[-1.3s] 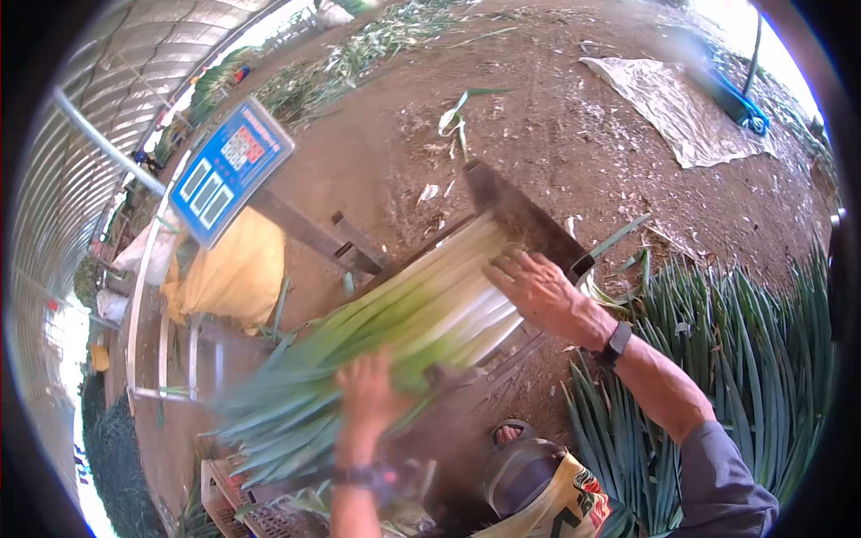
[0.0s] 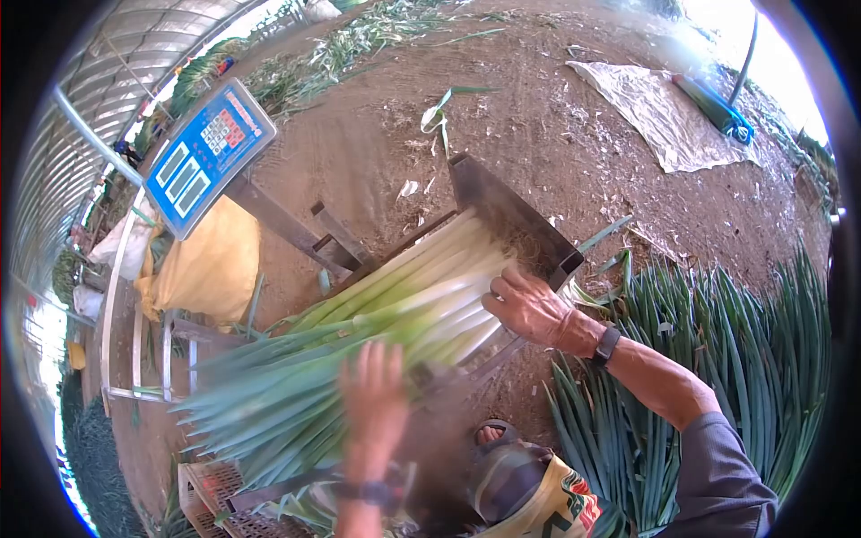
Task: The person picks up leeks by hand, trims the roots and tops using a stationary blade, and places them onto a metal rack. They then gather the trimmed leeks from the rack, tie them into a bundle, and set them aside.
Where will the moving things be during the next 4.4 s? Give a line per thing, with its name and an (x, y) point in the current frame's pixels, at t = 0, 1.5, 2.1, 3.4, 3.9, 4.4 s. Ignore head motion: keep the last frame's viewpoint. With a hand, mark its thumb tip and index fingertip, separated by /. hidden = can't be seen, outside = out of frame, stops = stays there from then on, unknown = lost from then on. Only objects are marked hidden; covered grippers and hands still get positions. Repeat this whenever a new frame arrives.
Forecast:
peeled leek: (397, 327) (395, 325) (345, 343) (372, 337) (370, 346) (391, 351)
left hand: (405, 382)/(393, 347) (397, 376)/(391, 350) (400, 398)/(390, 382) (427, 384)/(413, 383) (358, 388)/(339, 375) (396, 381)/(390, 353)
right hand: (508, 313)/(495, 301) (501, 287)/(489, 274) (514, 295)/(500, 293) (513, 300)/(499, 296) (515, 304)/(495, 295) (511, 303)/(502, 297)

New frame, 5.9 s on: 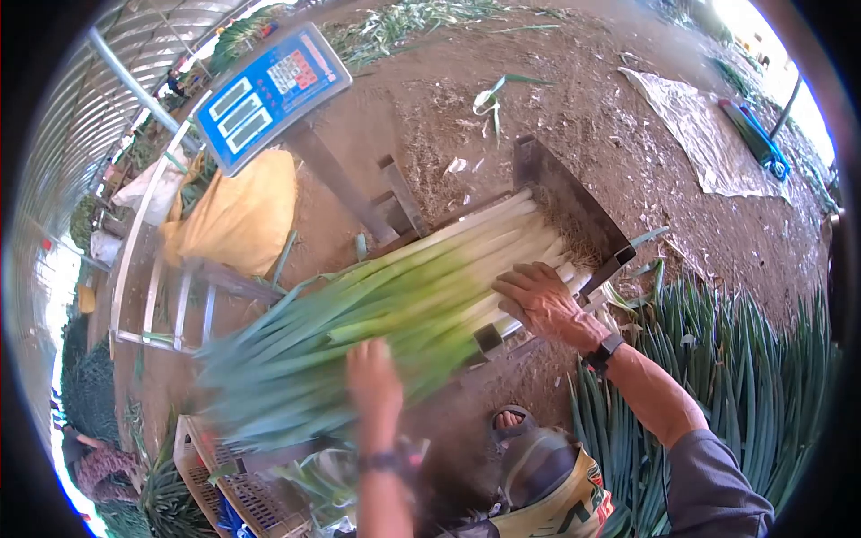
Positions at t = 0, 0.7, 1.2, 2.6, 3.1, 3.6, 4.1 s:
loose leek leaf: hidden (296, 435) (199, 518) (240, 419) stops
left hand: (386, 356)/(384, 341) (218, 474)/(206, 447) unknown
right hand: (505, 305)/(500, 286) (519, 313)/(514, 277) (476, 449)/(448, 435) (412, 516)/(396, 503) (384, 533)/(368, 522) outside outside

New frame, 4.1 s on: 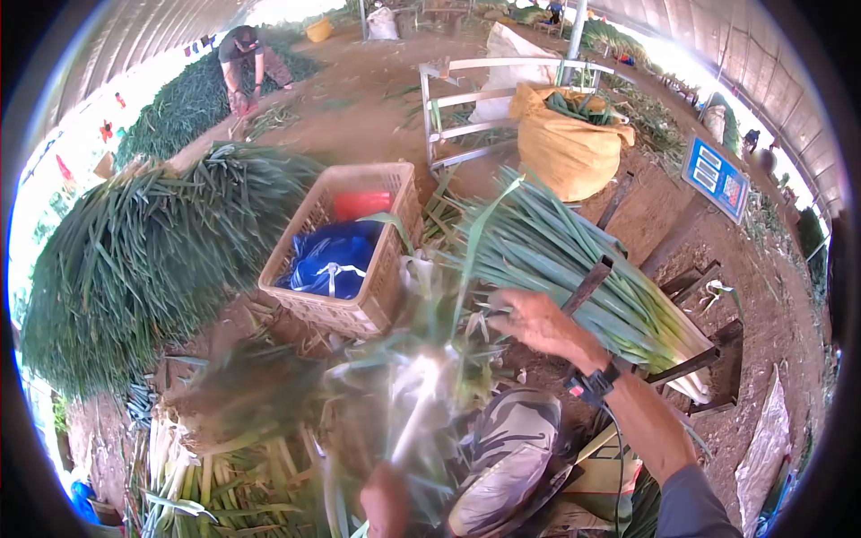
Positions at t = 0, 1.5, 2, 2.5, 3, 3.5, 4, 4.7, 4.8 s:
bunch of leeks with roots: (404, 444) hidden (438, 404) (412, 380) (394, 309) (427, 367) (468, 488) (443, 498) (438, 499)
leek with roots: hidden hidden hidden hidden hidden hidden (322, 475) (341, 481) (346, 472)

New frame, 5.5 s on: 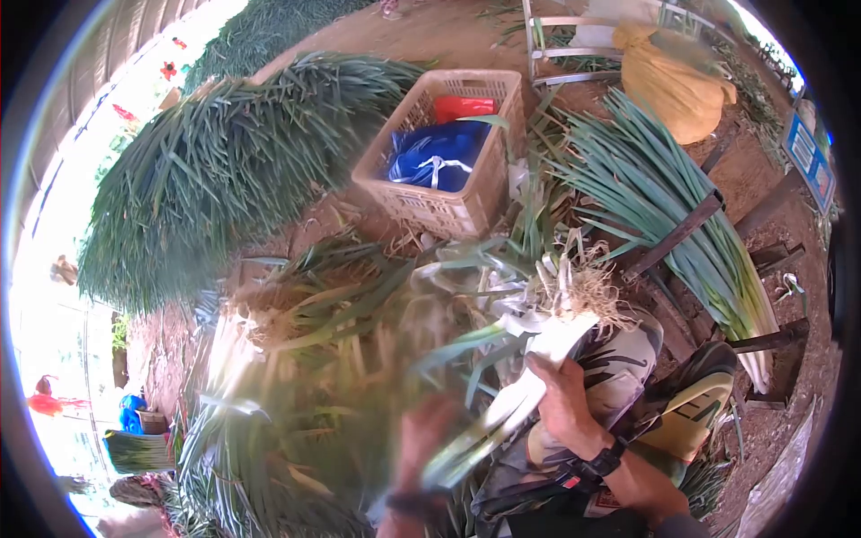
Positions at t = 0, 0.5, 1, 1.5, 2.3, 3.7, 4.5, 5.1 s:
bunch of leeks with roots: (509, 408) (539, 401) (539, 399) (548, 393) (533, 401) (550, 396) (555, 388) (550, 397)
leek with roots: hidden (387, 395) (403, 377) (431, 344) hidden hidden hidden hidden
leek with roots: hidden hidden hidden hidden (402, 365) (447, 304) (480, 313) hidden
left hand: (451, 410)/(448, 396) (404, 410)/(395, 414) (417, 411)/(409, 408) (448, 378)/(448, 371) (419, 386)/(407, 382) (441, 347)/(438, 345) (469, 360)/(454, 326) (409, 379)/(420, 364)
right hand: (530, 365)/(526, 358) (581, 350)/(572, 348) (553, 364)/(552, 352) (552, 357)/(553, 338) (546, 384)/(539, 362) (550, 378)/(543, 362) (556, 359)/(546, 350) (557, 355)/(548, 344)

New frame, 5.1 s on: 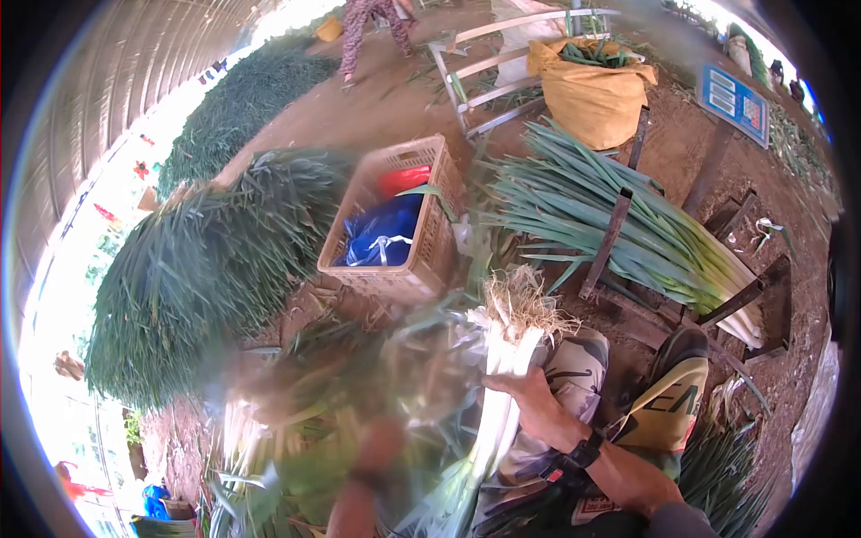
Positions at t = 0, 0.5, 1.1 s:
bunch of leeks with roots: (495, 420) (496, 416) (490, 394)
leek with roots: (394, 403) (421, 362) hidden
left hand: (392, 430)/(400, 416) (418, 403)/(410, 388) (520, 431)/(483, 390)

